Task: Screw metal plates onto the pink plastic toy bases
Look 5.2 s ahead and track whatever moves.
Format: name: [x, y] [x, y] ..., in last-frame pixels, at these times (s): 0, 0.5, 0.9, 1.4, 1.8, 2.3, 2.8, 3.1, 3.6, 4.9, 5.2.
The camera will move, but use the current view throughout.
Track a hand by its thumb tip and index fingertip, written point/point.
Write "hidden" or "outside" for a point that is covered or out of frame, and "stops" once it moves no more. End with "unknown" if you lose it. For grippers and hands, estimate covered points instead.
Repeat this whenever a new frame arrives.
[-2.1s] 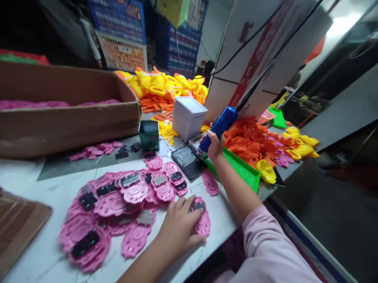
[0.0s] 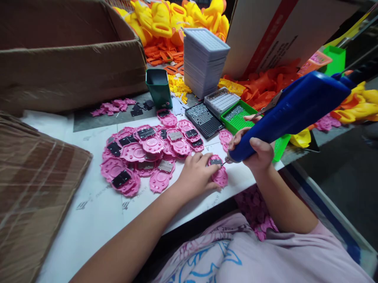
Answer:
blue electric screwdriver: [289, 115] [287, 98] [284, 86] [266, 90] [272, 84] [270, 86] [270, 85] [261, 90] [257, 90] [263, 85] [265, 84]
pink toy base with plate: [218, 171] [218, 175] [208, 157] [181, 141] [180, 138] stops
pink toy base: [226, 140] [226, 140] [226, 140] [226, 140] [226, 140] [226, 145] [222, 151] stops
left hand: [222, 190]/[219, 168] [223, 193]/[219, 168] [213, 174]/[208, 149] [188, 147]/[180, 128] [235, 179]/[230, 160] [238, 171]/[233, 151] [171, 112]/[172, 114] [138, 107]/[133, 105] [141, 100]/[134, 104] [223, 150]/[222, 149] [224, 153]/[223, 155]
right hand: [250, 140]/[245, 134] [260, 117]/[249, 113] [260, 107]/[248, 101] [250, 107]/[238, 92] [255, 103]/[245, 92] [254, 100]/[247, 89] [252, 100]/[246, 89] [247, 100]/[242, 92] [246, 101]/[239, 90] [246, 101]/[240, 89] [245, 101]/[241, 94]

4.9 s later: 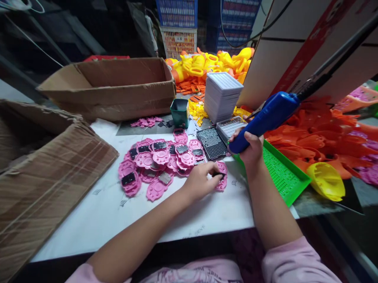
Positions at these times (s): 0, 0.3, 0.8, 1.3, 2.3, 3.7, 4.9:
blue electric screwdriver: [264, 122] [265, 121] [264, 121] [266, 119] [271, 116] [251, 103] [262, 153]
black metal plate: [219, 175] [221, 180] [221, 179] [218, 189] [218, 188] [218, 184] hidden
left hand: [220, 175]/[220, 174] [222, 179]/[221, 181] [221, 185]/[221, 182] [218, 196]/[216, 194] [217, 190]/[219, 193] [216, 192]/[215, 192] [218, 193]/[216, 193]
right hand: [245, 133]/[243, 121] [244, 133]/[243, 126] [244, 133]/[242, 125] [245, 132]/[243, 133] [247, 132]/[242, 127] [236, 112]/[236, 115] [258, 160]/[250, 150]

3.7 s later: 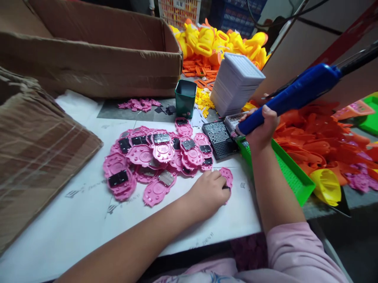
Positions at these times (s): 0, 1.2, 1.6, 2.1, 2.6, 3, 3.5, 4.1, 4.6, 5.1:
blue electric screwdriver: [288, 99] [321, 169] [315, 165] [313, 166] [307, 174] [326, 129] [284, 92] [282, 93] [317, 94] [328, 175]
pink toy base: [225, 179] [226, 182] [226, 183] [226, 182] [226, 183] [230, 198] [232, 204] [231, 200] stops
black metal plate: [226, 186] hidden hidden hidden hidden [230, 194] [232, 201] [230, 200] [230, 199] [231, 196]
left hand: [224, 195]/[222, 195] [226, 196]/[223, 196] [226, 196]/[223, 196] [226, 196]/[224, 196] [227, 196]/[225, 196] [235, 209]/[227, 200] [229, 209]/[231, 198] [230, 212]/[227, 192] [228, 206]/[229, 193] [230, 208]/[230, 199]
right hand: [264, 108]/[261, 111] [312, 177]/[296, 161] [292, 174]/[282, 163] [291, 175]/[281, 161] [282, 184]/[271, 171] [296, 140]/[284, 135] [260, 103]/[260, 104] [256, 106]/[257, 105] [289, 107]/[277, 103] [307, 184]/[293, 173]

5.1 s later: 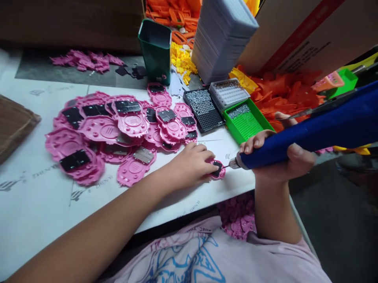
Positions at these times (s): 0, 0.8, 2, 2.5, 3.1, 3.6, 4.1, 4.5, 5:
blue electric screwdriver: [316, 132] [299, 145] [277, 36] [275, 34] [287, 132] [288, 143] [283, 151] stops
pink toy base: [216, 169] [216, 169] [213, 180] [214, 180] [214, 180] stops
left hand: [214, 178]/[215, 171] [214, 177]/[214, 171] [212, 176]/[215, 168] [211, 174]/[210, 166] [213, 173]/[213, 160] [213, 174]/[212, 162] [220, 174]/[214, 168] [217, 167]/[214, 170] [219, 176]/[217, 159]
right hand: [293, 144]/[279, 135] [285, 154]/[274, 145] [248, 53]/[245, 64] [244, 54]/[243, 62] [298, 134]/[279, 106] [293, 148]/[276, 119] [317, 157]/[288, 124] [312, 147]/[294, 114] [307, 153]/[296, 117]

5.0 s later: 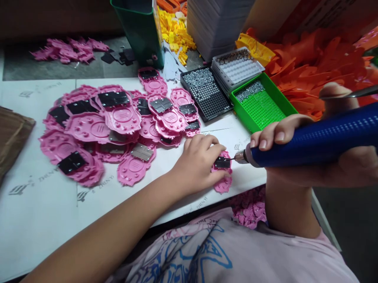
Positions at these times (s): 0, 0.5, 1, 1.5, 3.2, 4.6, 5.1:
blue electric screwdriver: [319, 141] [308, 138] [305, 145] [331, 10] outside [327, 138] outside
pink toy base: [223, 173] [223, 173] [223, 172] [222, 172] [224, 169] [223, 164] [221, 164]
left hand: [227, 171]/[224, 151] [224, 169]/[222, 154] [228, 193]/[224, 154] [227, 191]/[223, 152] [228, 186]/[222, 153] [228, 177]/[217, 147] [228, 181]/[218, 146]
right hand: [377, 148]/[354, 85] [347, 146]/[317, 101] [306, 161]/[272, 141] outside outside [316, 157]/[305, 113] outside/[357, 72]

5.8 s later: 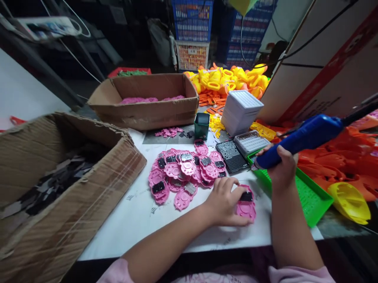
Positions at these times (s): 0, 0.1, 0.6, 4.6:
blue electric screwdriver: [298, 141] [300, 146] [283, 150] hidden
pink toy base: [246, 204] [241, 193] [199, 159] hidden
black metal plate: [246, 196] [240, 186] [199, 154] hidden
left hand: [253, 224]/[245, 190] [247, 210]/[238, 180] [208, 169]/[200, 152] [151, 112]/[150, 109]
right hand: [279, 148]/[279, 142] [278, 152]/[279, 145] [267, 159]/[266, 146] unknown

